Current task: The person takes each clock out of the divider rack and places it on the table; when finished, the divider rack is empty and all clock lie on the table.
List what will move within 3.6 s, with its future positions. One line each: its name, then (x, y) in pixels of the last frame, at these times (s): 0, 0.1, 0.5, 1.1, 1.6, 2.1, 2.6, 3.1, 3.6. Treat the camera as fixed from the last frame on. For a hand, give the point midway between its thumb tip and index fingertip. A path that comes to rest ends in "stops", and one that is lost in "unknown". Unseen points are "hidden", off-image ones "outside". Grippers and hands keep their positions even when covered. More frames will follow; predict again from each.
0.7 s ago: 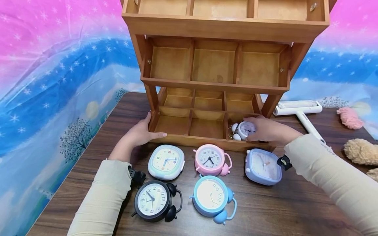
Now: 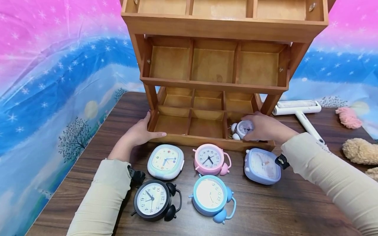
white twin-bell alarm clock: (246, 130) (246, 130) (247, 125) (249, 125) (252, 143) (258, 174) (263, 194) (262, 198) (263, 199)
right hand: (236, 129) (236, 128) (238, 122) (239, 123) (241, 141) (245, 170) (249, 188) (249, 193) (250, 192)

